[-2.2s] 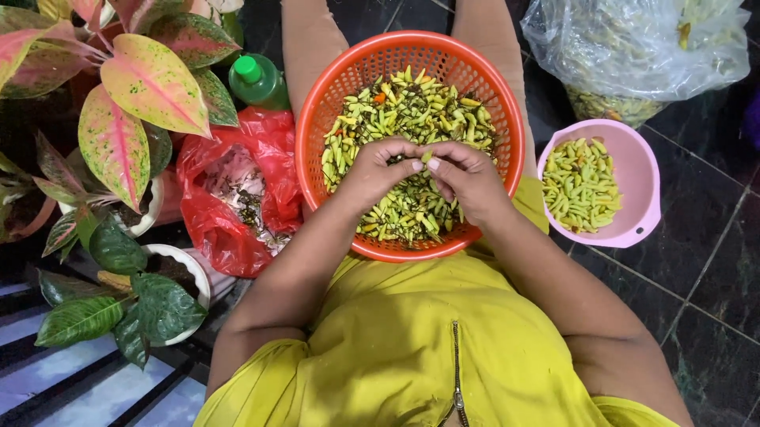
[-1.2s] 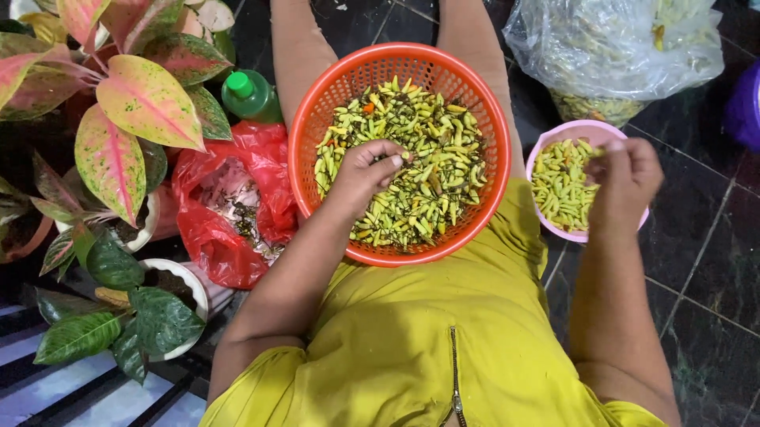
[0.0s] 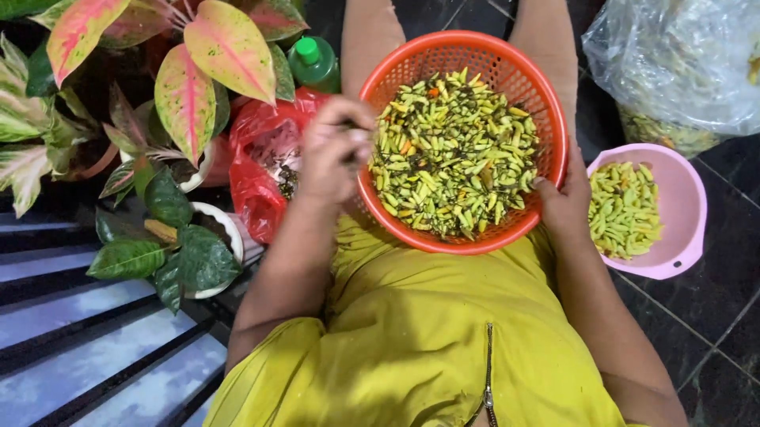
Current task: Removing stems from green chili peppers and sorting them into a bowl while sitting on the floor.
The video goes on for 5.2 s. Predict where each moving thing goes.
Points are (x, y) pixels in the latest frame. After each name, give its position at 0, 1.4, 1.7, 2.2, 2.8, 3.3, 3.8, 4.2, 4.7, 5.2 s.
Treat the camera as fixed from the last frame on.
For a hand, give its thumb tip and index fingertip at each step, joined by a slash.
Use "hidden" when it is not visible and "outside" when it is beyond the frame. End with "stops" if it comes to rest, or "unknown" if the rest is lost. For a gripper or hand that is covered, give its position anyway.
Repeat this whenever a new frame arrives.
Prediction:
green chili pepper: hidden hidden hidden hidden hidden hidden hidden (479, 179) (487, 162) (497, 157)
left hand: (365, 126)/(370, 115) (425, 140)/(438, 124) (492, 196)/(497, 156) (420, 163)/(435, 146) (445, 132)/(455, 109) (486, 159)/(504, 145) (457, 133)/(463, 137) (467, 175)/(475, 170) (470, 158)/(475, 155) (471, 161)/(475, 163)
right hand: (533, 182)/(568, 135) (537, 193)/(573, 154) (543, 194)/(578, 153) (536, 195)/(572, 151) (537, 191)/(575, 149) (538, 193)/(573, 150) (475, 194)/(472, 178) (483, 189)/(488, 177) (494, 168)/(496, 159) (512, 147)/(499, 151)

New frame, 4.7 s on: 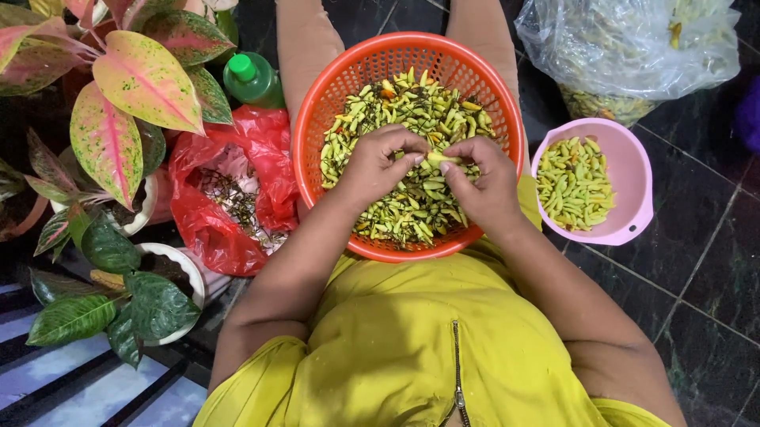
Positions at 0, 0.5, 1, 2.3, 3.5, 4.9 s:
left hand: (422, 156)/(427, 153) (425, 159)/(428, 161) (386, 121)/(395, 122) (378, 118)/(385, 116) (379, 122)/(382, 125) (399, 136)/(403, 131)
right hand: (447, 164)/(448, 154) (462, 140)/(451, 145) (440, 190)/(434, 179) (444, 160)/(436, 164) (710, 21)/(709, 22) (438, 171)/(435, 157)

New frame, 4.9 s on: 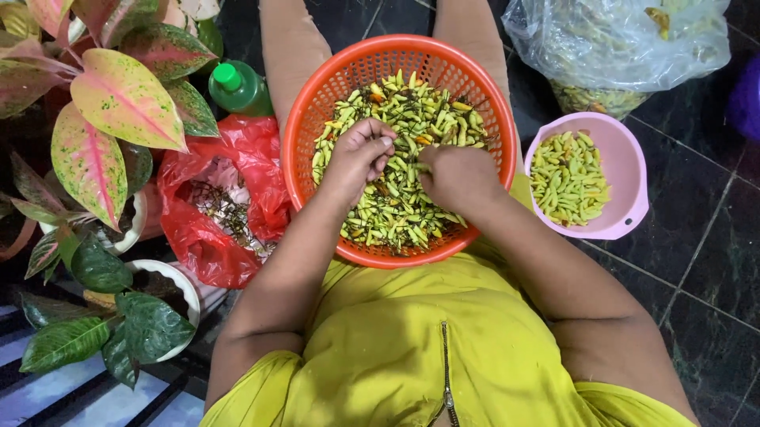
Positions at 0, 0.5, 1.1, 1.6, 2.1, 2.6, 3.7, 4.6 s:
yellowish chili pepper: hidden hidden hidden hidden (429, 141) (467, 128) hidden hidden
left hand: (387, 142)/(390, 137) (412, 162)/(412, 153) (404, 158)/(405, 154) (372, 138)/(375, 132) (392, 145)/(395, 142) (395, 141)/(402, 142) (379, 130)/(385, 130) (398, 150)/(402, 143)
right hand: (428, 176)/(425, 162) (422, 163)/(425, 150) (433, 154)/(433, 152) (431, 171)/(430, 164) (438, 148)/(433, 143) (471, 137)/(467, 124) (430, 161)/(424, 155) (441, 136)/(435, 142)

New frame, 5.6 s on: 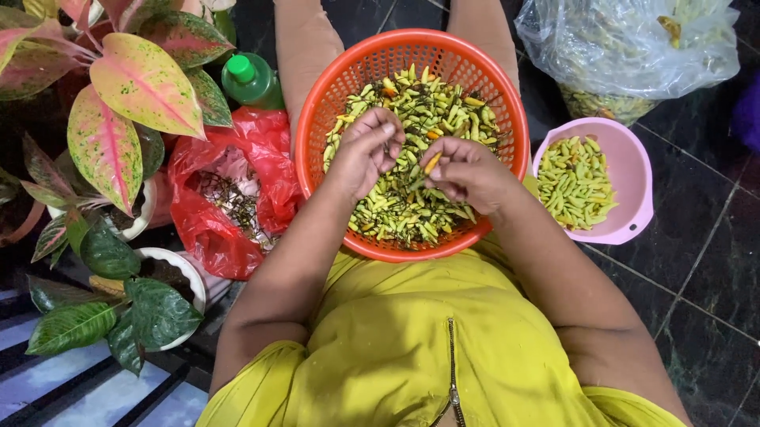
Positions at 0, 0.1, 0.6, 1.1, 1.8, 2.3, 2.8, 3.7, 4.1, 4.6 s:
slim orange chili pepper: (432, 163) (437, 153) (442, 147) (464, 141) hidden hidden hidden hidden hidden hidden
left hand: (389, 126)/(395, 121) (403, 137)/(408, 132) (428, 155)/(424, 143) (418, 157)/(420, 150) (389, 136)/(395, 131) (386, 130)/(391, 119) (369, 121)/(379, 127) (399, 141)/(404, 141) (417, 152)/(416, 147) (419, 154)/(415, 156)
right hand: (435, 173)/(429, 162) (438, 165)/(431, 151) (436, 155)/(439, 137) (471, 143)/(468, 129) (726, 40)/(706, 47) (613, 126)/(615, 115) (416, 168)/(413, 156) (432, 170)/(428, 161) (446, 151)/(444, 176) (433, 170)/(427, 164)

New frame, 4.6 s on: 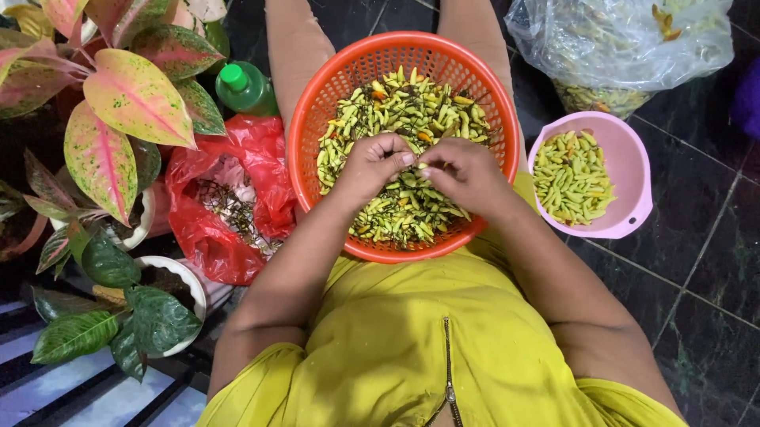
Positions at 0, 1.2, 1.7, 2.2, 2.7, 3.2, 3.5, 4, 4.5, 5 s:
green chili pepper: hidden hidden hidden hidden (425, 178) (416, 159) (456, 148) hidden hidden hidden
bunch of dark chili stems: hidden hidden hidden (355, 144) (377, 141) (384, 153) (358, 152) (356, 159) (388, 171) (361, 150)
left hand: (412, 155)/(409, 157) (416, 164)/(416, 154) (412, 165)/(414, 160) (352, 122)/(358, 118) (391, 143)/(392, 142) (407, 155)/(412, 148) (362, 127)/(366, 125) (354, 125)/(355, 135) (397, 151)/(405, 149) (357, 122)/(366, 124)
right hand: (428, 170)/(421, 165) (427, 161)/(426, 147) (429, 146)/(427, 148) (400, 167)/(399, 166) (430, 181)/(428, 169) (430, 162)/(426, 156) (471, 145)/(459, 133) (442, 182)/(438, 174) (451, 161)/(442, 163) (420, 176)/(416, 170)

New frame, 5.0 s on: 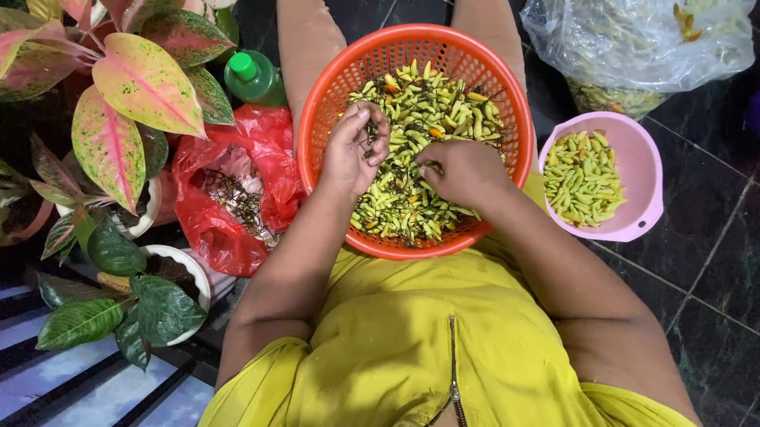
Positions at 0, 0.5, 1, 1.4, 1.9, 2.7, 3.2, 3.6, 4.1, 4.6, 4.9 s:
pale yellow-green chili pepper: hidden (415, 179) (434, 142) (442, 131) (436, 136) (456, 140) (602, 173) hidden hidden hidden hidden
plump red-orange chili pepper: (391, 87) (391, 87) (391, 87) (391, 87) (391, 87) (391, 87) (391, 87) (391, 87) (409, 97) (420, 119) (417, 128)
bunch of dark chili stems: (369, 140) (369, 143) (398, 167) (402, 143) (400, 144) (397, 146) (357, 138) (355, 135) (374, 137) (391, 136) (395, 139)
left hand: (366, 110)/(375, 113) (365, 112)/(374, 116) (414, 145)/(426, 145) (417, 142)/(424, 138) (423, 145)/(424, 137) (420, 151)/(423, 145) (359, 109)/(358, 107) (356, 123)/(356, 106) (376, 116)/(382, 109) (424, 140)/(414, 127) (422, 138)/(416, 134)
right hand: (428, 169)/(425, 162) (430, 180)/(424, 169) (442, 147)/(433, 139) (442, 139)/(441, 131) (428, 140)/(432, 126) (469, 135)/(466, 131) (586, 176)/(589, 172) (416, 109)/(413, 99) (422, 104)/(424, 95) (424, 129)/(423, 113) (422, 136)/(418, 121)

